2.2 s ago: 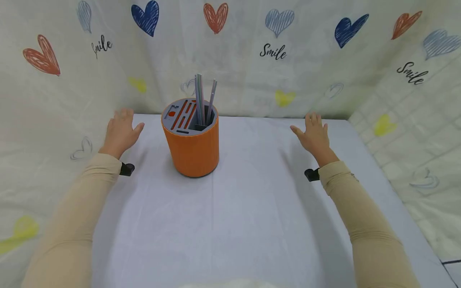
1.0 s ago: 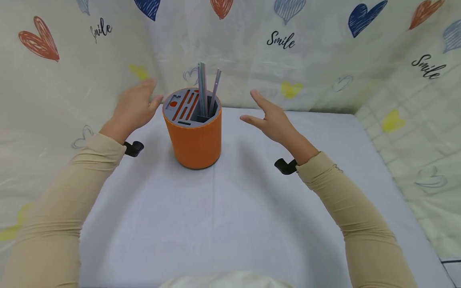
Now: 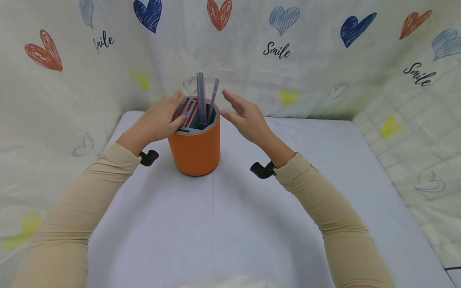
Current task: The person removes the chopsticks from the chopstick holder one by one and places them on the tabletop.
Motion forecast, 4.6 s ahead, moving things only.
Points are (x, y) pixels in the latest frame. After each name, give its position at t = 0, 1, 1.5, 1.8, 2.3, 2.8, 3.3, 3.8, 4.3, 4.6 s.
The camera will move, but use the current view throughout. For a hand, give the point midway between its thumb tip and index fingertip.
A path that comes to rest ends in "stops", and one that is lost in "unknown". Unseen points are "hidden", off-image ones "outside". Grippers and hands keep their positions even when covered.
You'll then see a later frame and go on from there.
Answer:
purple chopstick: (213, 100) (213, 99) (213, 99) (219, 89) (244, 66) (256, 114) (245, 151) (240, 158) (239, 164) (239, 166)
right hand: (228, 101) (216, 101) (217, 92) (225, 73) (266, 31) (269, 83) (253, 119) (247, 132) (245, 141) (244, 142)

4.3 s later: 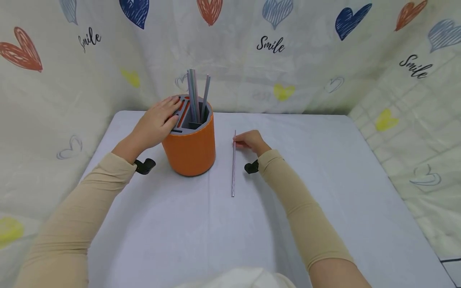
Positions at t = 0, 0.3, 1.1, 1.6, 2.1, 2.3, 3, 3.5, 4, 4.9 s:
blue chopstick: (205, 98) (205, 98) (205, 98) (205, 98) (205, 98) (205, 98) (206, 98) (207, 87) (211, 71) (247, 100)
right hand: (240, 138) (239, 140) (240, 129) (237, 107) (228, 89) (222, 87) (212, 87) (215, 67) (222, 40) (265, 56)

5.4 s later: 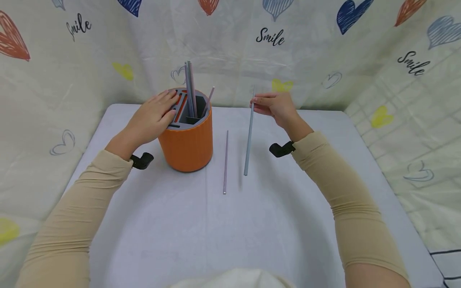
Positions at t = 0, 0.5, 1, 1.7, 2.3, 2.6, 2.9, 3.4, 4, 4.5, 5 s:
blue chopstick: (250, 133) (246, 145) (243, 156) (240, 161) stops
right hand: (259, 97) (253, 113) (249, 126) (246, 135) (246, 135) (246, 134) (247, 122) (238, 107) (227, 101) (217, 97) (213, 94)

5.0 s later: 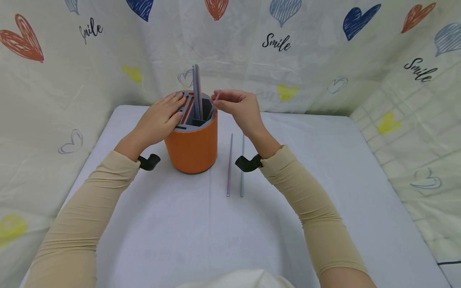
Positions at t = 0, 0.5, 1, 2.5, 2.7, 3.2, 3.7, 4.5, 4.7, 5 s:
pink chopstick: (214, 105) (222, 82) (253, 62) (267, 150) (264, 154) (258, 160) (256, 164) stops
right hand: (220, 97) (233, 64) (281, 31) (273, 119) (270, 125) (264, 134) (262, 139) (255, 115) (248, 107) (239, 95)

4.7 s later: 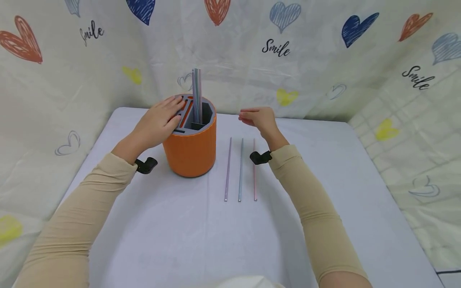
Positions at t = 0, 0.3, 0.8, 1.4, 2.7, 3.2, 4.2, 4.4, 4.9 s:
pink chopstick: (201, 95) (201, 95) (201, 95) (201, 95) (214, 73) (246, 60) (277, 131) (275, 146) (268, 161)
right hand: (247, 111) (238, 99) (219, 88) (209, 86) (223, 50) (267, 17) (284, 106) (280, 120) (274, 137)

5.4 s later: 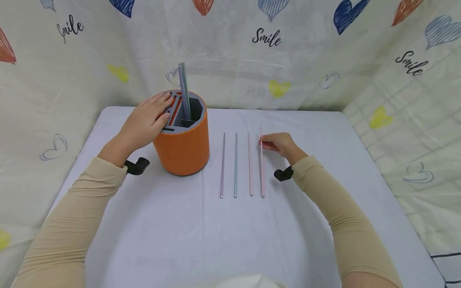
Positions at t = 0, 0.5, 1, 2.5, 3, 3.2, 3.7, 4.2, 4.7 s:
pink chopstick: (262, 162) (261, 162) (260, 164) (253, 170) stops
green chopstick: (187, 91) (187, 91) (187, 91) (187, 91) (187, 91) (186, 92) (189, 77) (205, 52) (274, 58)
right hand: (266, 137) (267, 139) (268, 136) (201, 83) (191, 80) (189, 80) (194, 59) (219, 21) (291, 28)

